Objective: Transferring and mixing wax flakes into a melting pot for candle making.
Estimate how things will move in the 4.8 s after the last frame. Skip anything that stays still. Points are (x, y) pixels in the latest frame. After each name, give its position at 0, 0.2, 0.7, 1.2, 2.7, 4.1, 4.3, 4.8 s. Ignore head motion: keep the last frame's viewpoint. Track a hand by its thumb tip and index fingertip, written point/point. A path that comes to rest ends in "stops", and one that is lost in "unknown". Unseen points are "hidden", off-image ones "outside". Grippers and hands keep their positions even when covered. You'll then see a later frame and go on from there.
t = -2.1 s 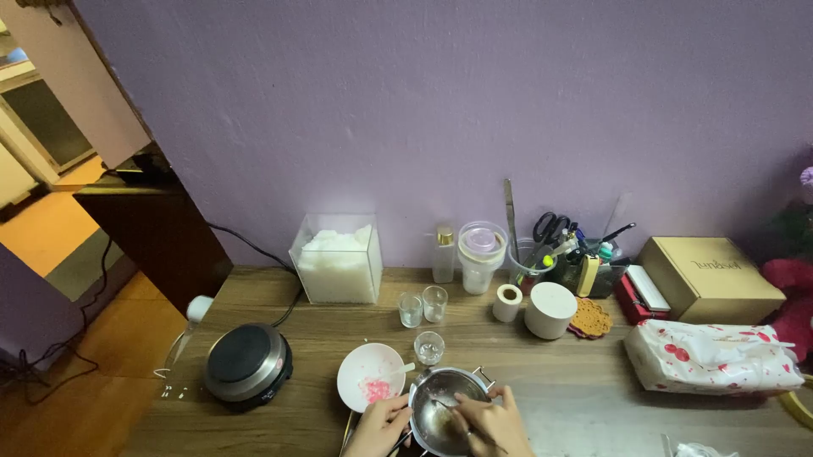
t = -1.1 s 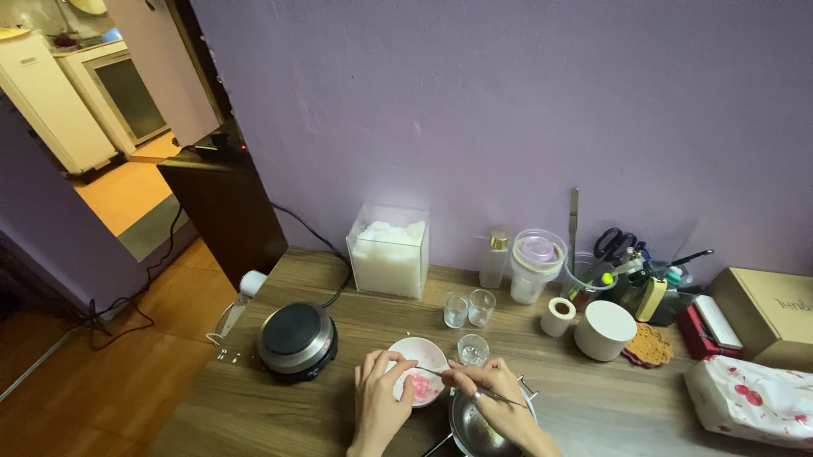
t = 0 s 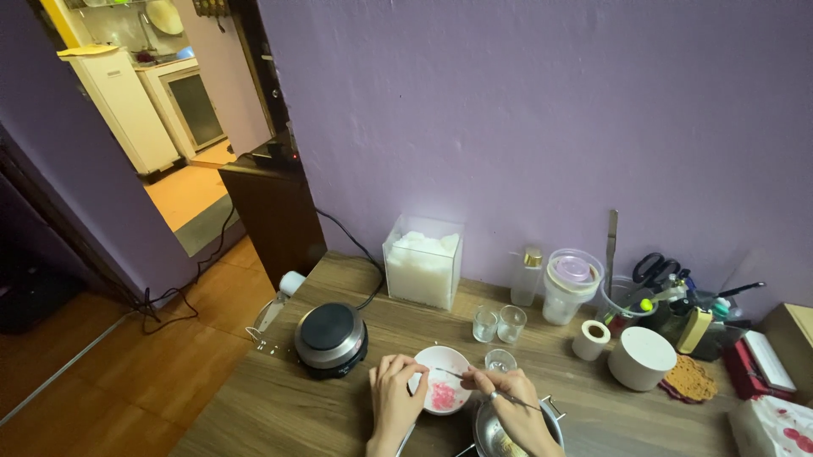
thin metal stirring spatula: (486, 387) (488, 387) (494, 391) (498, 396) (554, 453) (484, 408) (480, 417) (486, 421)
left hand: (426, 375)/(428, 375) (428, 377)/(436, 371) (430, 376)/(432, 369) (432, 377)/(434, 367) (447, 385)/(451, 380) (430, 374)/(436, 361) (424, 373)/(433, 360) (438, 379)/(438, 374)
right hand: (473, 373)/(460, 380) (475, 374)/(463, 382) (476, 375)/(466, 385) (481, 381)/(469, 384) (532, 436)/(529, 422) (474, 404)/(463, 394) (470, 410)/(458, 401) (478, 417)/(464, 405)

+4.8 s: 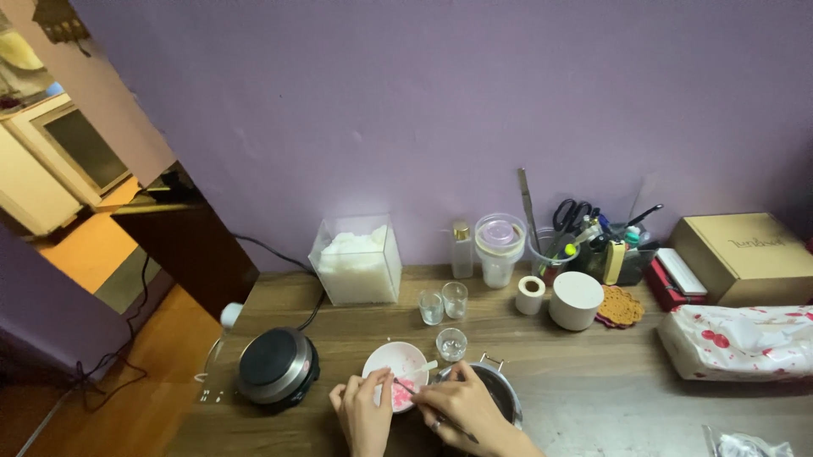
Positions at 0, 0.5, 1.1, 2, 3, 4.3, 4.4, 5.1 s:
thin metal stirring spatula: (436, 410) (436, 409) (499, 393) (505, 403) (498, 420) (493, 414) (495, 417) (493, 421)
left hand: (390, 378)/(390, 372) (394, 385)/(394, 374) (403, 381)/(402, 376) (444, 403)/(443, 413) (448, 405)/(441, 381) (444, 405)/(440, 383) stops
right hand: (427, 409)/(412, 401) (425, 404)/(413, 400) (491, 399)/(487, 387) (492, 403)/(483, 393) (502, 418)/(487, 405) (494, 418)/(477, 407) (497, 416)/(477, 406) (492, 421)/(467, 409)

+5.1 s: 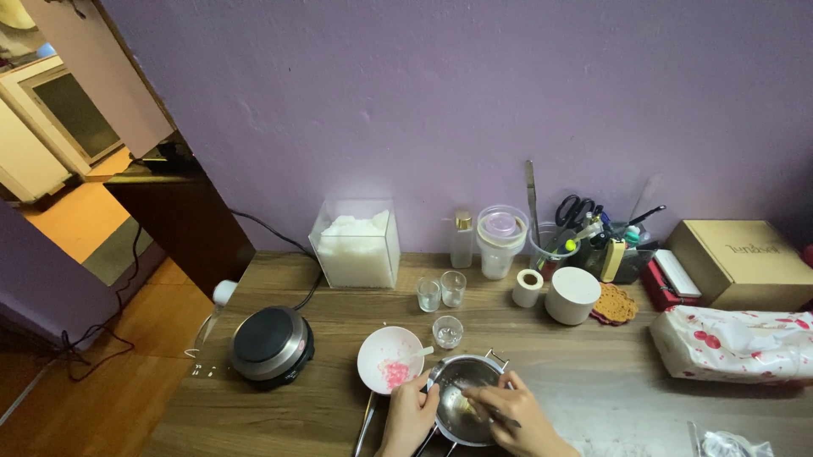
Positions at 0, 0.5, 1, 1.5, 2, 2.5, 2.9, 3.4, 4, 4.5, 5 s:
thin metal stirring spatula: (488, 406) (491, 402) (479, 408) (486, 401) (481, 401) (477, 414) (477, 416) (492, 397) (485, 394) (488, 397) (493, 391)
left hand: (435, 389)/(438, 367) (434, 386)/(433, 371) (431, 383)/(428, 404) (431, 383)/(442, 393) (430, 380)/(437, 399) (428, 380)/(439, 392) (428, 381)/(438, 387) (429, 382)/(441, 376) (430, 383)/(437, 374) (431, 385)/(443, 375) (431, 386)/(445, 380)
right hand: (487, 406)/(463, 393) (475, 395)/(462, 390) (469, 411)/(458, 407) (475, 405)/(462, 398) (467, 404)/(457, 398) (465, 418)/(456, 416) (466, 418)/(456, 419) (483, 400)/(469, 387) (472, 400)/(465, 385) (476, 398)/(468, 385) (482, 392)/(475, 378)

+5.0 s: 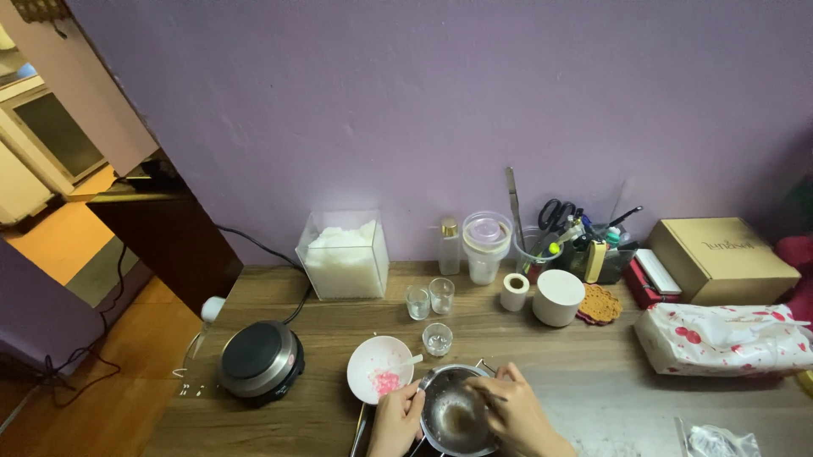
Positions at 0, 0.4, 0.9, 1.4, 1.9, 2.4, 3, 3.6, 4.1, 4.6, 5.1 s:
thin metal stirring spatula: (483, 395) (484, 402) (487, 398) (487, 399) (482, 404) (486, 415) (484, 402) (486, 397) (481, 392) (476, 393) (497, 376)
right hand: (472, 397)/(464, 383) (483, 408)/(470, 389) (471, 402)/(469, 392) (474, 395)/(467, 386) (470, 402)/(462, 392) (483, 417)/(461, 397) (469, 405)/(464, 398) (485, 399)/(478, 397) (470, 396)/(492, 417) (463, 395)/(471, 411) (470, 384)/(465, 391)

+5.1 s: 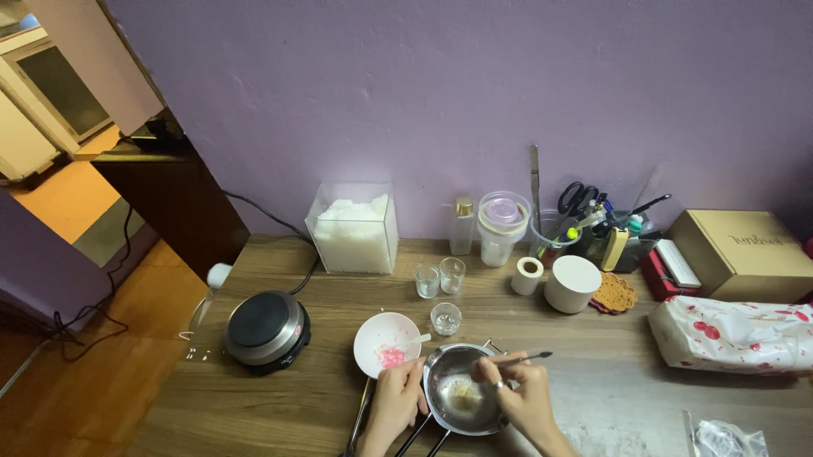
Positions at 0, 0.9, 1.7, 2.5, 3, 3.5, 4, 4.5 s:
thin metal stirring spatula: (508, 362) (428, 339) (439, 325) (435, 333) (434, 334) (429, 340) stops
small white plastic spoon: (417, 340) hidden (412, 360) (353, 343) stops
left hand: (419, 363)/(438, 372) (372, 350)/(374, 340) (410, 364)/(409, 362) (349, 340)/(360, 346) (347, 339)/(358, 344) (345, 340)/(354, 345) stops
right hand: (480, 368)/(474, 374) (417, 341)/(413, 341) (430, 330)/(426, 328) (425, 334)/(421, 336) (424, 331)/(416, 339) (421, 337)/(413, 346) (419, 350)/(409, 350) (421, 343)/(412, 345)

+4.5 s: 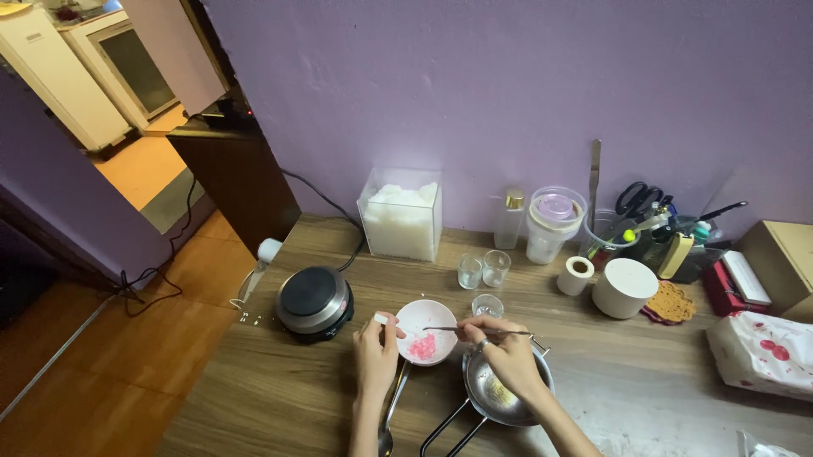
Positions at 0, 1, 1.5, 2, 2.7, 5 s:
thin metal stirring spatula: (478, 330) (475, 347) (474, 345) (478, 350) (476, 365) hidden
small white plastic spoon: (396, 324) (401, 325) (411, 352) (418, 359) (418, 359) hidden
left hand: (390, 321)/(397, 330) (399, 319)/(407, 326) (422, 346)/(426, 343) (396, 392)/(388, 385) (394, 403)/(378, 382) (611, 203)/(636, 194)
right hand: (466, 328)/(457, 329) (464, 344)/(461, 348) (467, 343)/(454, 348) (477, 350)/(458, 355) (469, 363)/(451, 364) unknown

